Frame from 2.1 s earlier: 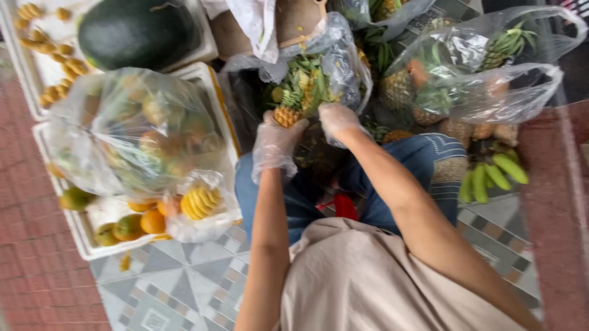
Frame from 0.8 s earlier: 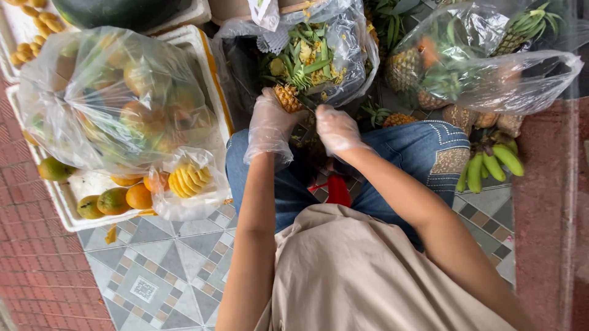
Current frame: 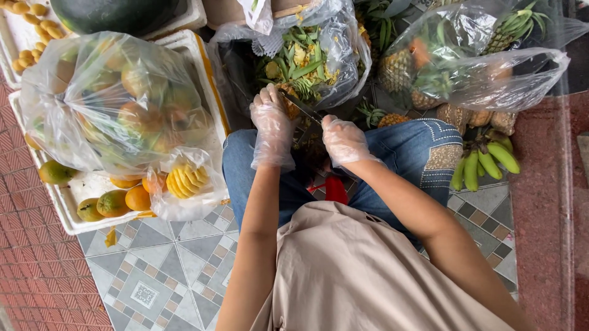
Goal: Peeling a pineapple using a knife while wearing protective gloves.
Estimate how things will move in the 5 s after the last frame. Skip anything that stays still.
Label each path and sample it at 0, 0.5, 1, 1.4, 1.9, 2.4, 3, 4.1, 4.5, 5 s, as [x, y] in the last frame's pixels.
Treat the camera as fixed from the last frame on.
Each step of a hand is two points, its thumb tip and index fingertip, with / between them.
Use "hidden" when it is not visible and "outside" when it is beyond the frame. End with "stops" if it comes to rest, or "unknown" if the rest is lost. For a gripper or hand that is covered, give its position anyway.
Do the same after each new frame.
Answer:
dark-bladed knife: [301, 107] [294, 90] [291, 94] [286, 100] [295, 104] [296, 98] [297, 103] [295, 108] [293, 98] [297, 106]
left hand: [298, 120]/[270, 83] [295, 120]/[270, 89] [296, 117]/[269, 83] [294, 117]/[259, 83] [296, 117]/[260, 83] [303, 113]/[267, 88] [298, 118]/[271, 85] [298, 115]/[272, 96] [299, 120]/[277, 95] [297, 121]/[276, 91]
right hand: [332, 132]/[334, 126] [309, 109]/[308, 105] [310, 121]/[316, 116] [309, 122]/[311, 111] [314, 128]/[317, 125] [314, 118]/[315, 114] [324, 128]/[326, 123] [325, 137]/[328, 130] [308, 117]/[309, 111] [318, 135]/[320, 126]

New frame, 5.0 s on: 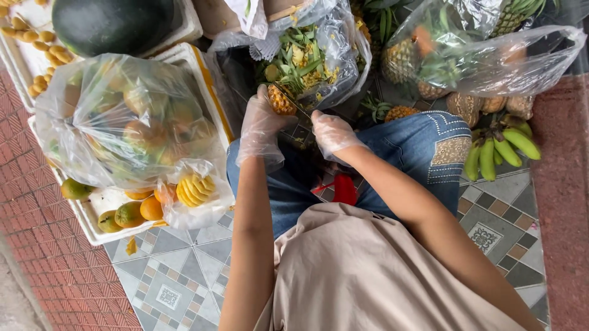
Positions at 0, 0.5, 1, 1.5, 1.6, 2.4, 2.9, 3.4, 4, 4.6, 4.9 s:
dark-bladed knife: [296, 104] [311, 104] [290, 105] [295, 95] [295, 103] [285, 91] [287, 103] [291, 105] [284, 88] [285, 108] [278, 102]
left hand: [296, 119]/[273, 91] [305, 118]/[274, 98] [304, 122]/[278, 102] [298, 120]/[259, 85] [298, 124]/[258, 85] [298, 117]/[261, 96] [303, 124]/[272, 97] [300, 124]/[269, 94] [299, 121]/[267, 102] [291, 125]/[253, 85] [288, 119]/[259, 94]
right hand: [319, 131]/[320, 123] [313, 120]/[320, 115] [320, 127]/[322, 120] [305, 115]/[312, 109] [304, 124]/[312, 119] [306, 109]/[306, 102] [312, 128]/[319, 124] [319, 132]/[320, 125] [303, 111]/[305, 110] [314, 135]/[317, 129] [304, 127]/[307, 121]

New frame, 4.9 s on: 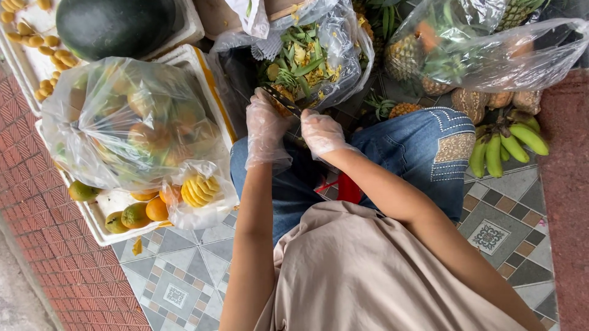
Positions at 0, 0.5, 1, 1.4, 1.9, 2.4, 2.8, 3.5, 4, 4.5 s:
small pineapple: [282, 99] [284, 102] [281, 102] [280, 103] [283, 107] [288, 111] [281, 107] [274, 105] [277, 106] [272, 104]
dark-bladed knife: [284, 101] [294, 90] [292, 109] [288, 111] [297, 104] [295, 95] [288, 112] [291, 113] [289, 106] [297, 115]
left hand: [294, 117]/[265, 93] [301, 118]/[268, 91] [295, 122]/[273, 96] [295, 123]/[269, 98] [298, 124]/[268, 101] [302, 129]/[263, 92] [298, 125]/[265, 99] [294, 117]/[271, 110] [297, 116]/[271, 108] [290, 115]/[264, 106]
right hand: [310, 126]/[313, 119] [311, 114]/[312, 109] [322, 137]/[324, 133] [321, 136]/[322, 123] [312, 120]/[310, 116] [313, 122]/[321, 120] [315, 136]/[318, 132] [323, 138]/[324, 134] [309, 122]/[309, 117] [324, 132]/[324, 126]

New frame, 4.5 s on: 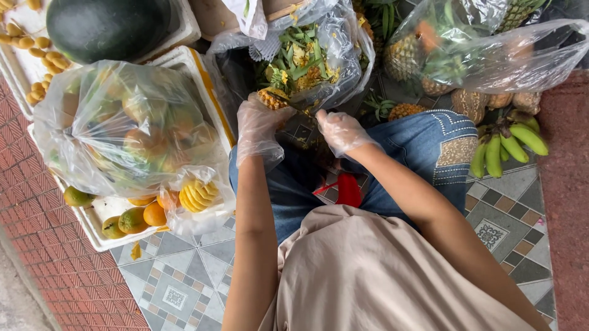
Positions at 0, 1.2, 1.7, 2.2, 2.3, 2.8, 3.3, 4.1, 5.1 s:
small pineapple: [273, 98] [269, 108] [336, 140] [277, 110] [276, 107] [277, 115] [278, 116] [293, 111] [286, 117]
dark-bladed knife: [299, 109] [292, 104] [293, 97] [295, 91] [294, 88] [298, 98] [300, 82] [313, 70] [303, 84]
left hand: [292, 110]/[265, 101] [294, 119]/[279, 121] [333, 158]/[345, 152] [285, 116]/[292, 106] [285, 117]/[293, 106] [296, 126]/[275, 122] [293, 118]/[285, 121] [308, 132]/[276, 95] [283, 117]/[272, 102]
right hand: [327, 126]/[327, 120] [310, 107]/[316, 112] [366, 153]/[367, 152] [311, 102]/[311, 99] [311, 102]/[312, 98] [322, 109]/[324, 106] [318, 107]/[318, 101] [309, 103]/[309, 105] [301, 118]/[310, 112]

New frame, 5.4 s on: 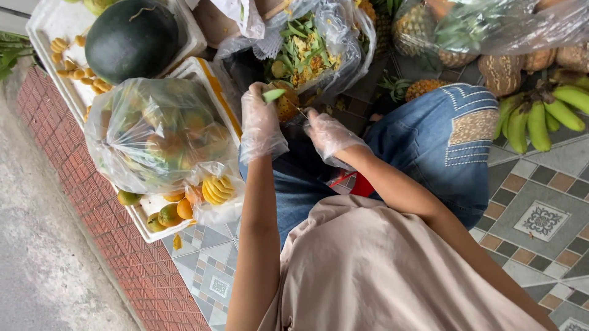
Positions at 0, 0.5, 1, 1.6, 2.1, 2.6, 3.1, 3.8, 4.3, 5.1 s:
dark-bladed knife: [297, 108] [305, 87] [297, 79] [298, 94] [293, 101] [292, 93] [299, 93] [291, 101] [300, 103] [298, 106]
left hand: [272, 96]/[270, 90] [268, 88]/[267, 91] [274, 88]/[268, 92] [271, 88]/[271, 95] [271, 93]/[268, 93] [278, 95]/[276, 97] [274, 105]/[275, 100] [272, 104]/[268, 98] [275, 104]/[270, 100] [279, 109]/[269, 102]
right hand: [312, 125]/[313, 110] [304, 111]/[308, 115] [315, 109]/[313, 104] [313, 116]/[322, 116] [318, 119]/[319, 109] [313, 114]/[313, 111] [317, 116]/[316, 112] [309, 121]/[311, 109] [320, 128]/[319, 121] [321, 131]/[324, 124]

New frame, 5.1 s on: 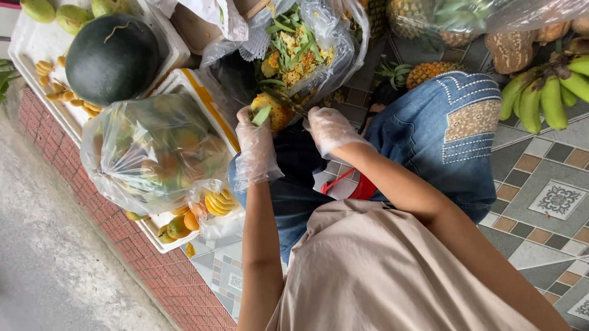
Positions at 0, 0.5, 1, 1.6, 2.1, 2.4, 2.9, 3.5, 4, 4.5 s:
dark-bladed knife: [290, 104] [278, 103] [278, 96] [285, 107] [286, 108] [286, 90] [282, 96] [291, 95] [285, 97] [294, 92]
left hand: [270, 112]/[259, 106] [272, 116]/[258, 111] [274, 129]/[262, 120] [269, 127]/[265, 119] [271, 126]/[268, 122] [267, 119]/[276, 127] [278, 125]/[269, 121] [276, 124]/[278, 124] [286, 131]/[278, 124] [284, 131]/[280, 123]
right hand: [317, 127]/[320, 120] [314, 121]/[317, 112] [310, 112]/[311, 108] [323, 122]/[323, 111] [326, 124]/[325, 112] [315, 108]/[315, 103] [317, 113]/[315, 106] [318, 110]/[319, 104] [326, 118]/[320, 106] [328, 108]/[330, 104]

